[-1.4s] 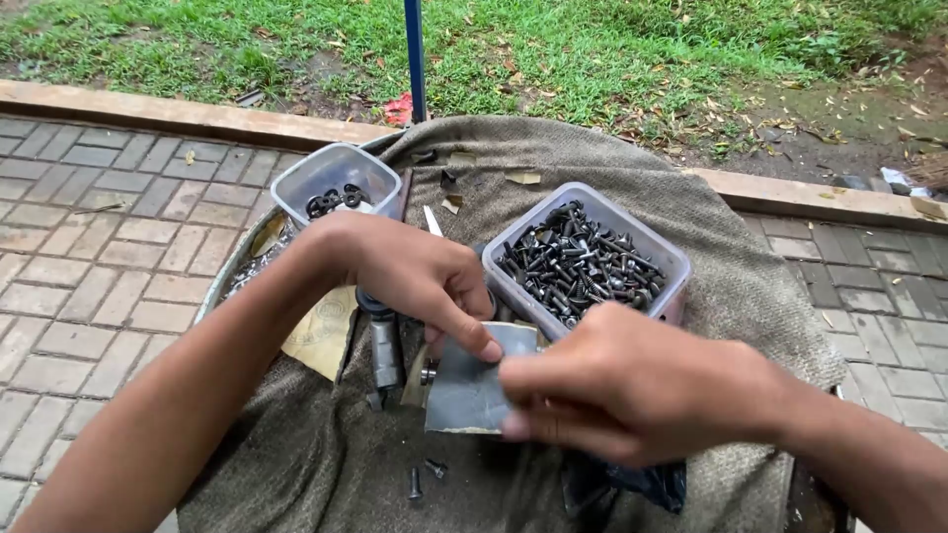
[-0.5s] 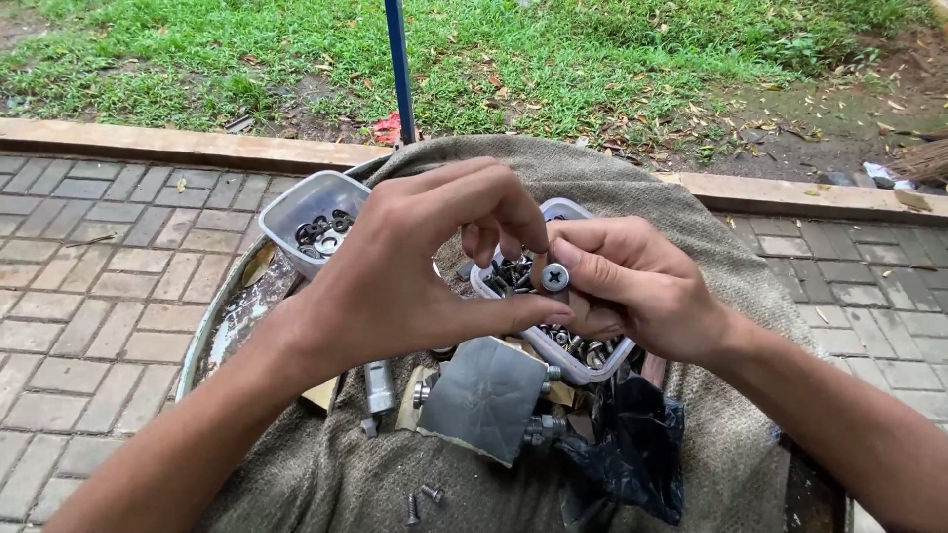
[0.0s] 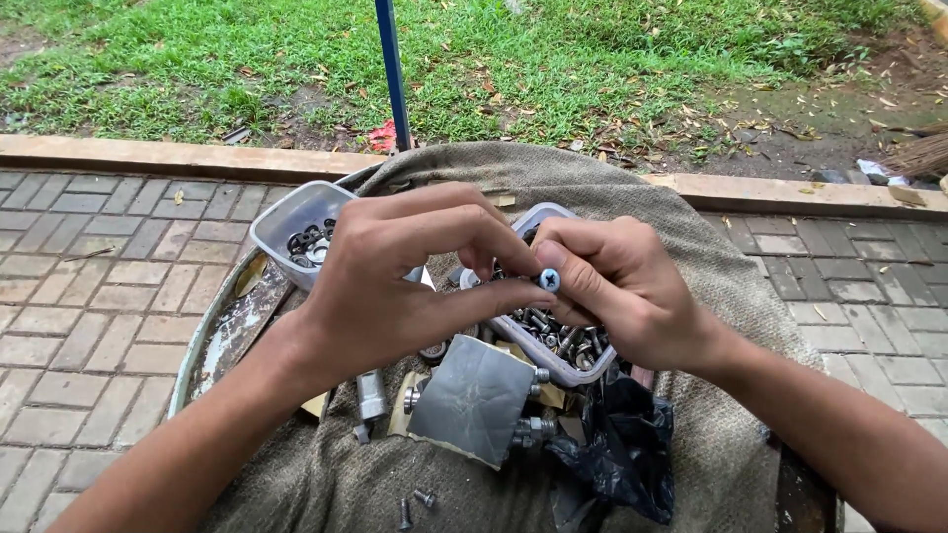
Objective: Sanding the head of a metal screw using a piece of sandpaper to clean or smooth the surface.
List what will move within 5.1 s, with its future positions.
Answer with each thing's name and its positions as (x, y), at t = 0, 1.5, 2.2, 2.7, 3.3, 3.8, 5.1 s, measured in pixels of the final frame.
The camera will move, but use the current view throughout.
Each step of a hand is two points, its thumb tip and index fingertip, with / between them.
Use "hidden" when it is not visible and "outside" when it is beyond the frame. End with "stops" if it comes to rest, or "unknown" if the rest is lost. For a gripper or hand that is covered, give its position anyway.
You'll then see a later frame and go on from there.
Phillips-head metal screw: (548, 280) (556, 287) (551, 274) (552, 270) (550, 276) (527, 285) (523, 270)
left hand: (548, 303)/(527, 270) (554, 298)/(544, 269) (543, 283)/(532, 261) (545, 282)/(527, 261) (547, 281)/(536, 255) (533, 298)/(506, 239) (529, 266)/(512, 259)
right hand: (547, 258)/(561, 303) (564, 250)/(553, 290) (549, 246)/(557, 280) (548, 242)/(556, 280) (546, 249)/(554, 289) (525, 256)/(535, 294) (536, 241)/(524, 265)

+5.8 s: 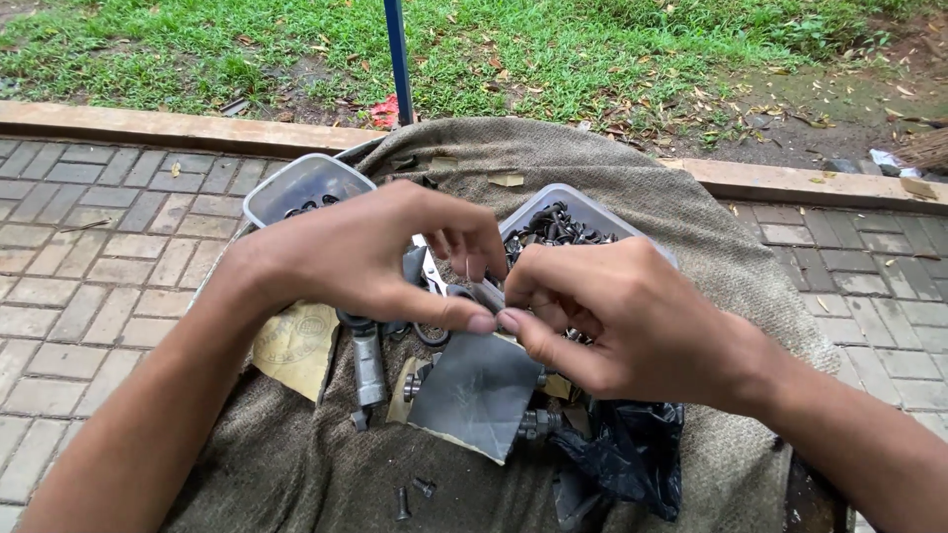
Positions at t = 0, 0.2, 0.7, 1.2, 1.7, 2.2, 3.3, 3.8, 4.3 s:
Phillips-head metal screw: hidden hidden hidden (503, 404) (504, 393) (505, 382) (496, 367) (498, 361) (500, 401)
gray sandpaper piece: (476, 394) (475, 393) (471, 403) (459, 398) (460, 394) (455, 394) (446, 396) (458, 399) (456, 398)
left hand: (486, 332)/(494, 287) (483, 361)/(497, 310) (474, 375)/(406, 343) (469, 376)/(404, 335) (478, 381)/(423, 353) (472, 380)/(426, 359) (476, 370)/(427, 335) (479, 378)/(424, 341) (479, 379)/(421, 342)
right hand: (506, 324)/(523, 316) (512, 344)/(527, 330) (504, 378)/(519, 365) (488, 421)/(509, 403) (497, 369)/(515, 358) (497, 407)/(492, 385) (501, 383)/(480, 368) (503, 372)/(491, 356) (500, 420)/(496, 396)

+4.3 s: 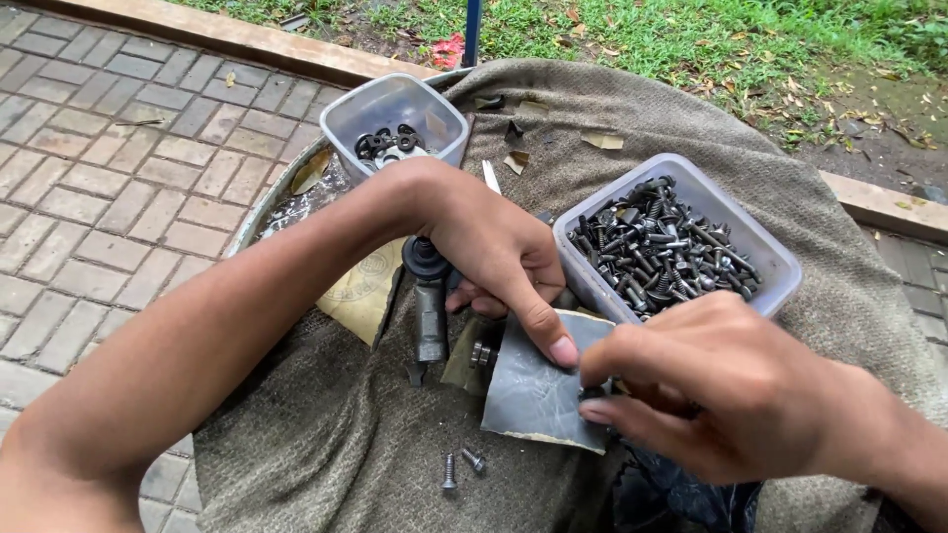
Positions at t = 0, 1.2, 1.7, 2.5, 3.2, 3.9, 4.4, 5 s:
Phillips-head metal screw: (592, 392) hidden hidden hidden hidden hidden hidden (585, 360)
left hand: (565, 362)/(501, 307) (563, 361)/(504, 314) (562, 363)/(506, 315) (562, 364)/(510, 320) stops
right hand: (591, 414)/(587, 386) (587, 384)/(593, 365) (580, 419)/(581, 390) (598, 389)/(611, 384) (597, 397)/(608, 391) (590, 330)/(613, 329) (595, 366)/(610, 372) (592, 372)/(599, 348)

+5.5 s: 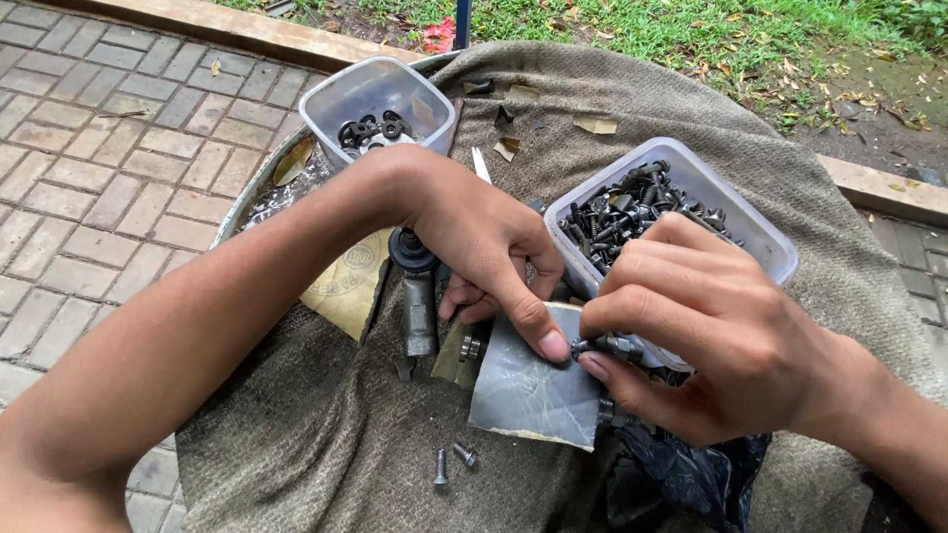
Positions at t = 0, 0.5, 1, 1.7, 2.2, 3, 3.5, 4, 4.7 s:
Phillips-head metal screw: (578, 348) (590, 326) (593, 342) hidden hidden hidden (598, 307) (592, 364) hidden
right hand: (585, 357)/(589, 338) (587, 328)/(599, 315) (587, 339)/(591, 332) (582, 420)/(580, 401) (595, 358)/(598, 365) (595, 353)/(593, 335) (591, 320)/(595, 299) (587, 373)/(581, 352) (593, 399)/(577, 382)

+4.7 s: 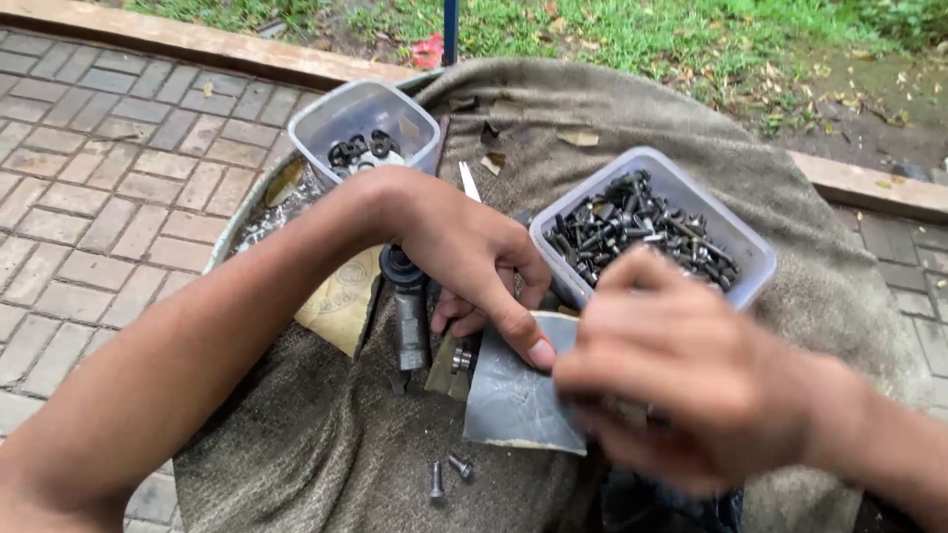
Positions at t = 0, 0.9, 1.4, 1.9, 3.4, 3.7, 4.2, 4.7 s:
Phillips-head metal screw: hidden (580, 364) (573, 397) (573, 357) (574, 386) (581, 357) (568, 409) hidden
right hand: (578, 405)/(563, 389) (596, 367)/(575, 357) (586, 402)/(565, 397) (583, 359)/(582, 348) (573, 395)/(568, 378) (572, 368)/(573, 350) (565, 422)/(565, 399) (562, 430)/(564, 410)

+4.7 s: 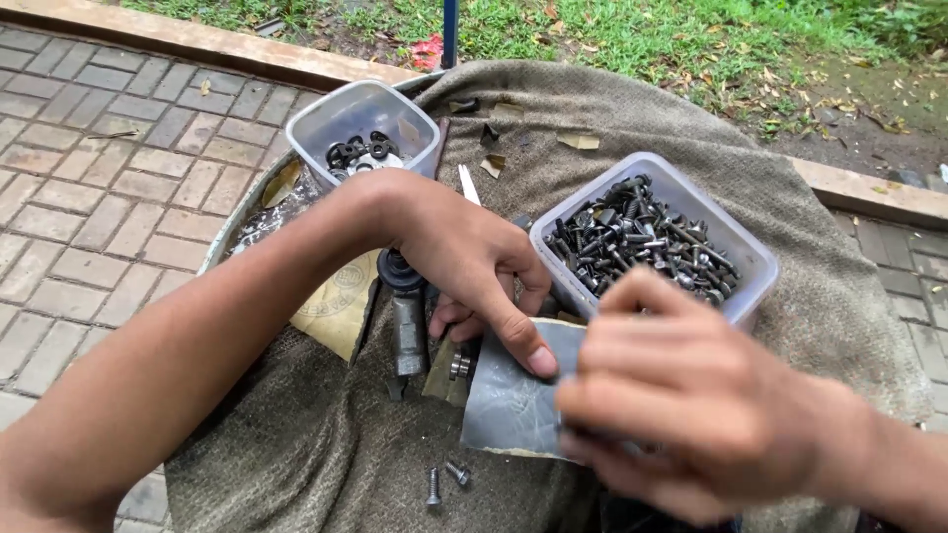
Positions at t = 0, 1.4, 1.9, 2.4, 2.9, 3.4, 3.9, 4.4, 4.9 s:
Phillips-head metal screw: hidden (584, 359) (585, 333) (576, 384) (576, 368) (578, 389) (583, 328) (584, 348) (581, 379)
right hand: (564, 439)/(566, 419) (567, 371)/(584, 353) (569, 345)/(587, 330) (577, 392)/(563, 372) (576, 378)/(589, 360) (572, 404)/(572, 382) (576, 343)/(576, 325) (576, 362)/(574, 345) (577, 401)/(562, 382)

